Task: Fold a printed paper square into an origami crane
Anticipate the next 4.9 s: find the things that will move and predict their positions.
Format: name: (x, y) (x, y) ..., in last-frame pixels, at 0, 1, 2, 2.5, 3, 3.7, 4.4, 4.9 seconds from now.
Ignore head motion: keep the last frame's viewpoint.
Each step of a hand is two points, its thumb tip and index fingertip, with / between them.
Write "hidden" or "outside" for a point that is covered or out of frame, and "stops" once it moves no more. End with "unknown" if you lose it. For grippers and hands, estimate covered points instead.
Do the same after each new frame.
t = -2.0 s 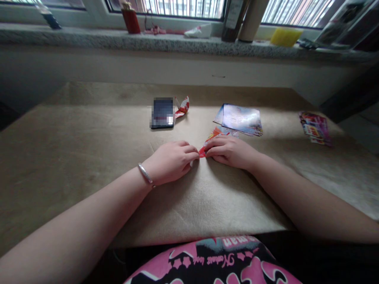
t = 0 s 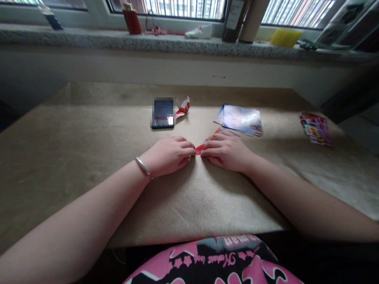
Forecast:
left hand: (190, 157)/(195, 156) (188, 155)/(195, 153) (187, 158)/(197, 154) (188, 155)/(193, 152) (188, 158)/(198, 153) (196, 162)/(204, 154) stops
right hand: (206, 156)/(201, 156) (205, 154)/(201, 157) (210, 153)/(208, 156) (205, 152)/(202, 154) (207, 153)/(205, 155) (213, 152)/(210, 156) (223, 153)/(219, 157) (229, 154)/(224, 159)

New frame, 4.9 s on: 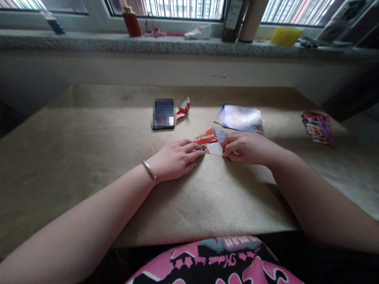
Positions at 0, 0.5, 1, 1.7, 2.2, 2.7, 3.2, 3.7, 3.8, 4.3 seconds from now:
folded red and blue printed paper: (210, 142) (210, 142) (206, 141) (204, 142) (203, 143) (205, 141) (203, 143) (203, 148) stops
left hand: (197, 163)/(205, 154) (197, 163)/(205, 154) (197, 160)/(204, 156) (181, 157)/(183, 157) (177, 159)/(175, 160) (186, 153)/(194, 145) (189, 160)/(195, 156) (196, 163)/(203, 161) (195, 162)/(200, 156) (196, 160)/(199, 145)
right hand: (230, 155)/(225, 159) (233, 155)/(230, 159) (215, 154)/(210, 155) (213, 154)/(204, 157) (219, 155)/(213, 158) (222, 154)/(219, 156) (219, 146)/(212, 137) (217, 142)/(208, 136) (215, 145)/(207, 136) (216, 141)/(210, 130)

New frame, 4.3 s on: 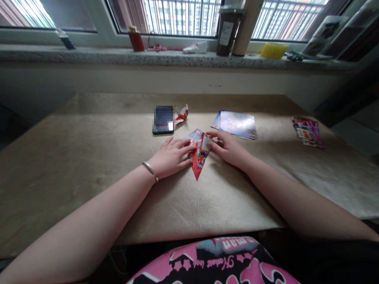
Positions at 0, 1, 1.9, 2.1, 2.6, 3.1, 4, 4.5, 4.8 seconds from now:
left hand: (193, 161)/(196, 148) (195, 162)/(195, 142) (185, 142)/(186, 128) (181, 138)/(186, 133) (192, 157)/(193, 150) (201, 169)/(201, 149) (204, 167)/(203, 146) (205, 171)/(207, 151) (205, 171)/(207, 151)
right hand: (210, 144)/(205, 134) (210, 161)/(204, 150) (211, 160)/(204, 148) (211, 160)/(204, 148) (211, 160)/(204, 143) (211, 159)/(206, 139) (219, 154)/(210, 151) (213, 156)/(211, 154) (212, 150)/(211, 148)

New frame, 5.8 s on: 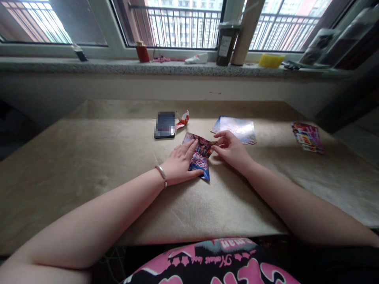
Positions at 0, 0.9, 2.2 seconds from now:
right hand: (211, 147)/(213, 140) (206, 154)/(211, 150) (207, 148)/(210, 148)

